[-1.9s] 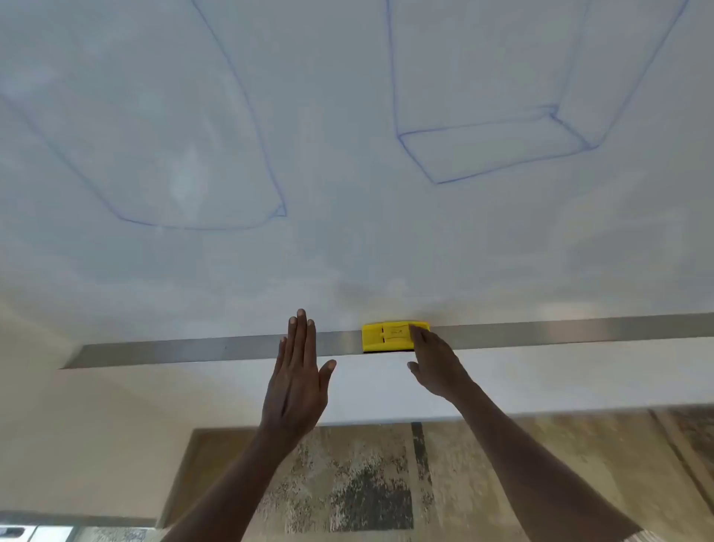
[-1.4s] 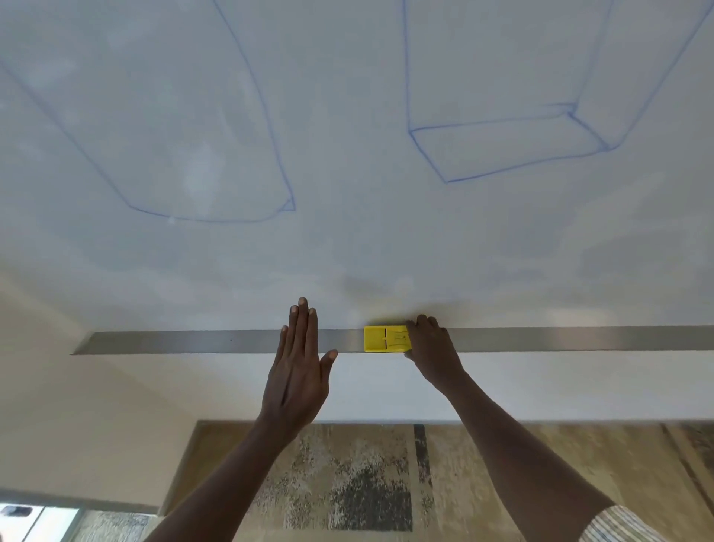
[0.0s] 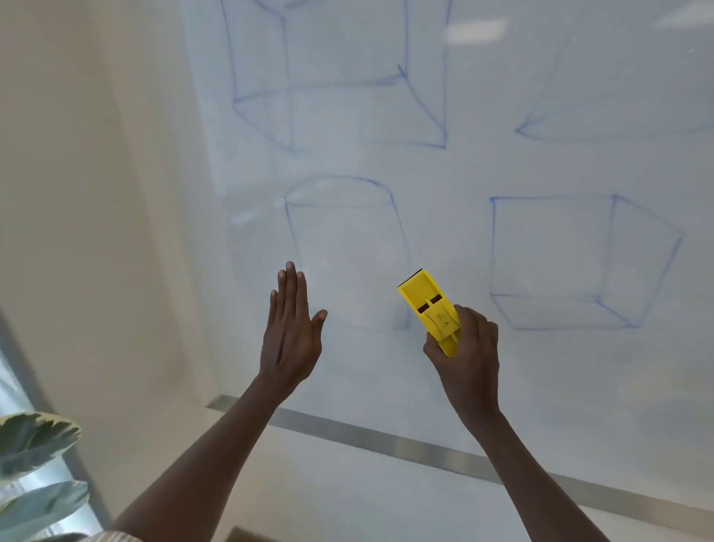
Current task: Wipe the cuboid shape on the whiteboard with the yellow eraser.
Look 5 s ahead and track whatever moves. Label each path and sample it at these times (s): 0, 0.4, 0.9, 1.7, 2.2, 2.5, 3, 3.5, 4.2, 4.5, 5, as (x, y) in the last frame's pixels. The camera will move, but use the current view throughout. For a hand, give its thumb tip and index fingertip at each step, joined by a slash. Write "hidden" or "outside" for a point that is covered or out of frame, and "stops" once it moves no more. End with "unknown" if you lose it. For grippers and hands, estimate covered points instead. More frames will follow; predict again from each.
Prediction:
yellow whiteboard eraser: (432, 311) (376, 246) (343, 165) (311, 113) (297, 134) (289, 98) (287, 97) (273, 112) (235, 100) (251, 86) (257, 75)
left hand: (318, 307)/(293, 272) (259, 234)/(238, 202) (245, 166)/(225, 135) (226, 135)/(198, 101) (227, 136)/(199, 102) (227, 136)/(200, 103) (228, 137)/(201, 103) (227, 138)/(202, 104) stops
right hand: (433, 340)/(455, 311) (369, 271)/(396, 242) (336, 190)/(362, 156) (306, 133)/(324, 101) (298, 152)/(304, 117) (286, 121)/(299, 82) (286, 120)/(294, 79) (275, 133)/(279, 95) (242, 122)/(240, 83) (256, 108)/(257, 68) (264, 99)/(261, 53)

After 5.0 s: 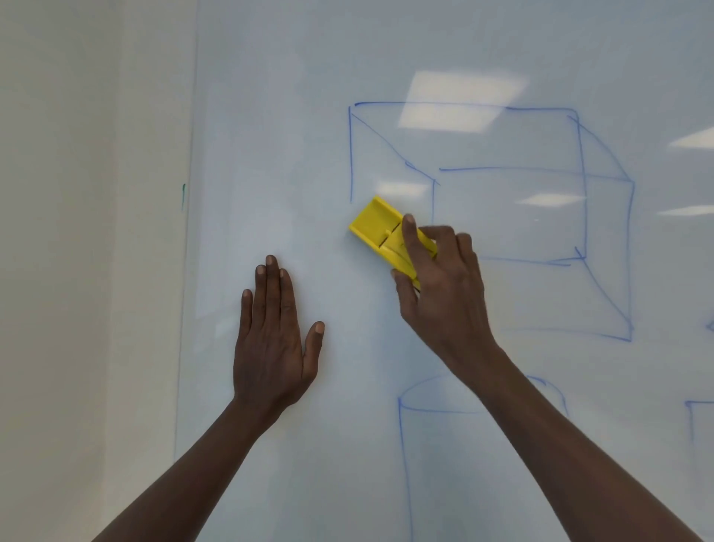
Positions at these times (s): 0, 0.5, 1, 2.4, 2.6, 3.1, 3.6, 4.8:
yellow whiteboard eraser: (394, 239) (395, 231) (399, 235) (430, 169) (419, 191) (396, 182) (359, 184) (377, 134)
left hand: (312, 317)/(276, 268) (313, 317)/(275, 269) (313, 317)/(275, 269) (317, 308)/(276, 255) (315, 271)/(274, 218) stops
right hand: (404, 270)/(416, 217) (406, 263)/(415, 210) (410, 265)/(418, 212) (430, 199)/(455, 148) (423, 221)/(440, 169) (401, 212)/(417, 160) (371, 217)/(382, 163) (389, 163)/(399, 106)

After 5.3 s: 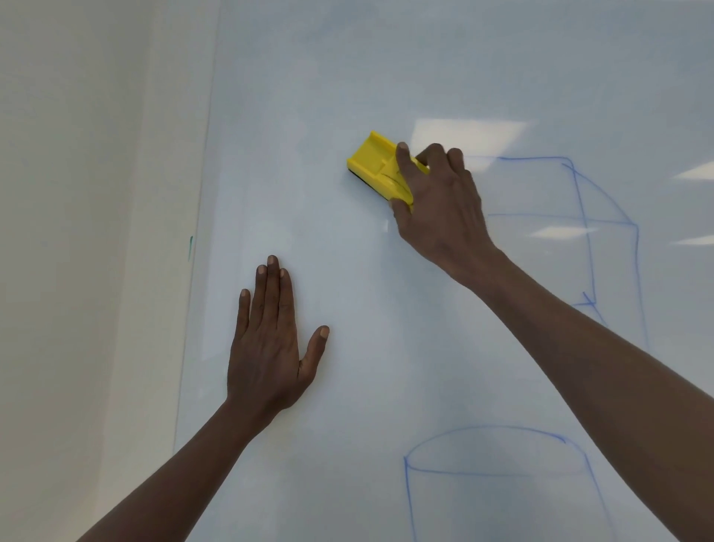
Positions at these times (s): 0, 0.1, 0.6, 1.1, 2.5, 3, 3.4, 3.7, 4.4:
yellow whiteboard eraser: (388, 171) (411, 166) (442, 170) (467, 177) (486, 209) (501, 234) (511, 298) (520, 272) (530, 309)
left hand: (318, 321)/(278, 270) (318, 322)/(278, 271) (317, 324)/(277, 271) (317, 324)/(277, 270) (318, 325)/(277, 271) (320, 322)/(283, 268) (361, 320)/(328, 267) stops
right hand: (400, 197)/(409, 144) (420, 193)/(433, 139) (449, 199)/(466, 145) (472, 207)/(492, 154) (486, 237)/(509, 185) (497, 261)/(523, 212) (510, 325)/(533, 277) (512, 299)/(540, 253) (526, 340)/(554, 291)

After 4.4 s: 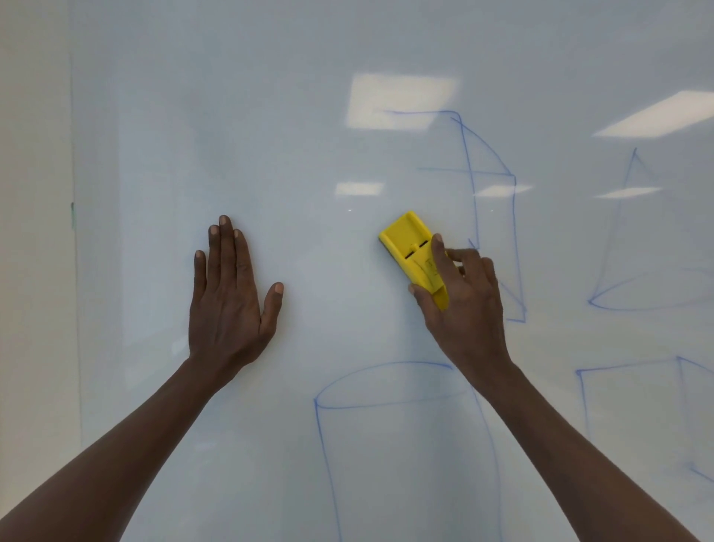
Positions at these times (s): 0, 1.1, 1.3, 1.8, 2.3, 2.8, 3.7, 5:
yellow whiteboard eraser: (419, 257) (388, 323) (421, 334) (453, 325) (475, 321) (487, 307) (516, 267) (524, 232)
left hand: (272, 278)/(230, 229) (272, 281)/(230, 233) (272, 282)/(230, 234) (272, 286)/(238, 238) stops
right hand: (417, 285)/(439, 239) (397, 348)/(400, 302) (431, 359)/(434, 315) (459, 351)/(469, 305) (479, 346)/(492, 301) (492, 330)/(508, 286) (511, 291)/(535, 250) (511, 256)/(549, 219)

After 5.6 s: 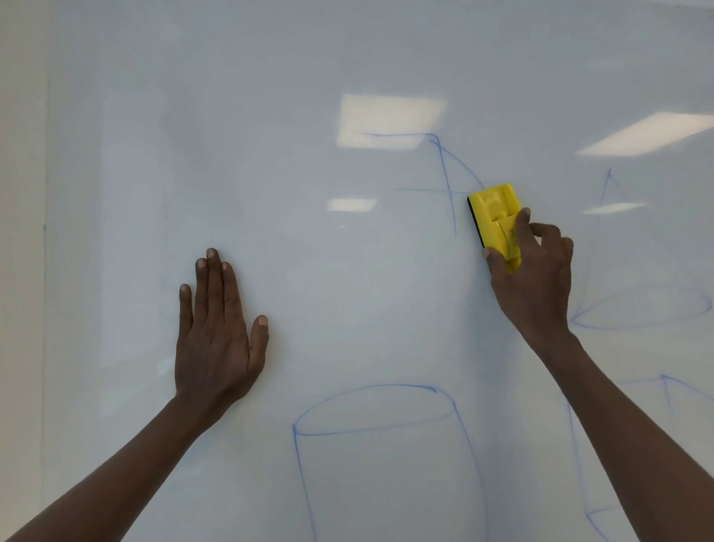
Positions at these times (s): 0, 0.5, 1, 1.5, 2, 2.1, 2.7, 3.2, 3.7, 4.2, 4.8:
yellow whiteboard eraser: (500, 227) (490, 201) (474, 191) (482, 191) (480, 178) (466, 166) (452, 152) (432, 142) (435, 148) (427, 170) (405, 154)
right hand: (491, 251)/(525, 212) (485, 225)/(516, 186) (468, 217)/(498, 175) (479, 215)/(509, 175) (477, 203)/(508, 161) (463, 192)/(493, 149) (449, 180)/(475, 136) (431, 170)/(455, 123) (431, 174)/(459, 130) (428, 196)/(451, 151) (405, 179)/(428, 133)

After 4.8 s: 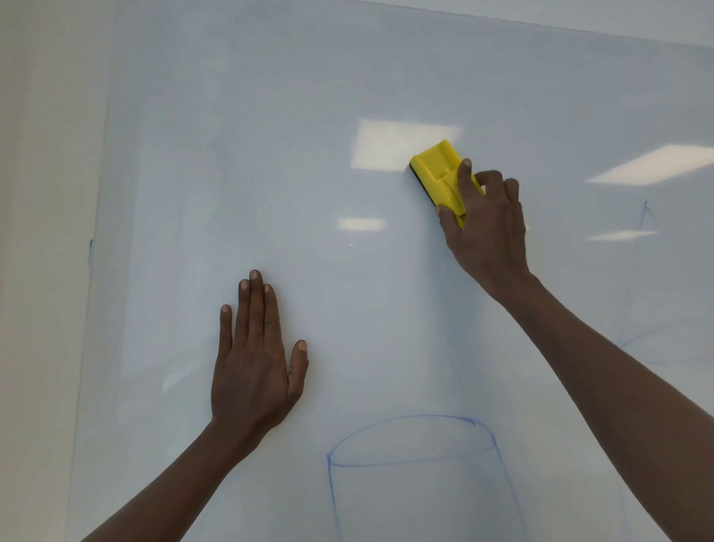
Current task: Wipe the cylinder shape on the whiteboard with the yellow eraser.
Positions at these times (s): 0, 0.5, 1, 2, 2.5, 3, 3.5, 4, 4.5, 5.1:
yellow whiteboard eraser: (446, 182) (369, 202) (361, 322) (360, 483) (370, 488) (393, 474) (415, 466) (425, 441) (474, 448) (494, 452)
left hand: (293, 337)/(261, 286) (294, 337)/(261, 285) (285, 369)/(257, 317) (268, 438)/(248, 383) (269, 439)/(246, 385) stops
right hand: (446, 206)/(470, 163) (375, 230)/(389, 183) (371, 349)/(379, 303) (357, 520)/(377, 465) (368, 525)/(388, 470) (394, 511)/(412, 458) (412, 499)/(432, 447) (423, 473)/(444, 424) (472, 480)/(495, 430) (488, 484)/(514, 436)

